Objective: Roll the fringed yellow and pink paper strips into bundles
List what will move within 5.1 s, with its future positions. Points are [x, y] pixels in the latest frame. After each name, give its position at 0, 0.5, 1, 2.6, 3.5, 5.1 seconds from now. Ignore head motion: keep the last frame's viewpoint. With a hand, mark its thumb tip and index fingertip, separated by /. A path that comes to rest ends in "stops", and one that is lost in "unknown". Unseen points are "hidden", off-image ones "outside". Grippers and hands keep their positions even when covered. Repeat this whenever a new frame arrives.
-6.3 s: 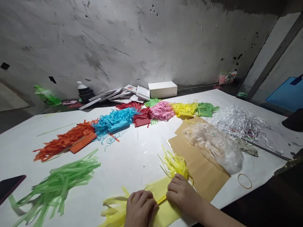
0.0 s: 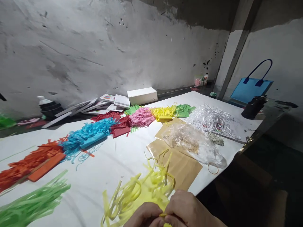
yellow fringed paper strip: [162, 214] [101, 210] [52, 206] stops
yellow fringed paper strip: [142, 195] [137, 208] [138, 197] [140, 198] [146, 202] [144, 207]
right hand: [167, 224]/[169, 225] outside/[154, 215] outside/[139, 222] [153, 211]/[148, 214] [159, 198]/[156, 204] [156, 190]/[155, 195]

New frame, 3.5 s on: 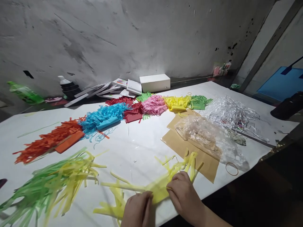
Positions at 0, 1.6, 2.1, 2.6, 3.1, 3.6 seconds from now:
yellow fringed paper strip: [159, 189] [157, 194] [153, 197] [158, 196] [156, 200] [159, 196]
left hand: [148, 197]/[150, 196] [145, 196]/[145, 204] [148, 202]/[154, 201] [145, 202]/[146, 207] [149, 203]/[155, 203] [149, 198]/[152, 204]
right hand: [172, 188]/[169, 193] [168, 179]/[167, 184] [159, 198]/[161, 202] [168, 186]/[170, 189] [158, 198]/[161, 202] [168, 188]/[168, 191]

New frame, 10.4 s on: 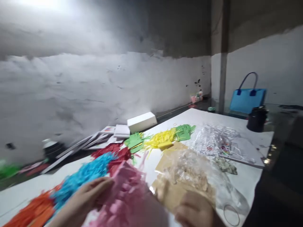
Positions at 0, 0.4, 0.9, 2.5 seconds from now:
stack of pink fringed paper: [134, 187] outside outside outside
right hand: [180, 207]/[180, 213] outside outside [148, 226]/outside

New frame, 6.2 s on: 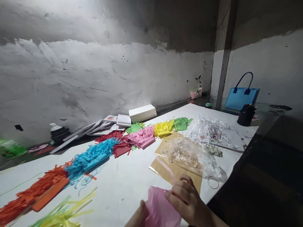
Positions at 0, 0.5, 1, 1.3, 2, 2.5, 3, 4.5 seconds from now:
pink fringed paper strip: [161, 208] [167, 185] [142, 218] [151, 218] [146, 215] [145, 218] [144, 218] [142, 223]
right hand: [174, 198]/[165, 196] [181, 171]/[172, 167] outside/[146, 220] [180, 206]/[168, 194] [160, 225]/[151, 224] [155, 222]/[156, 222] [154, 208]/[152, 211] [149, 209]/[151, 210]

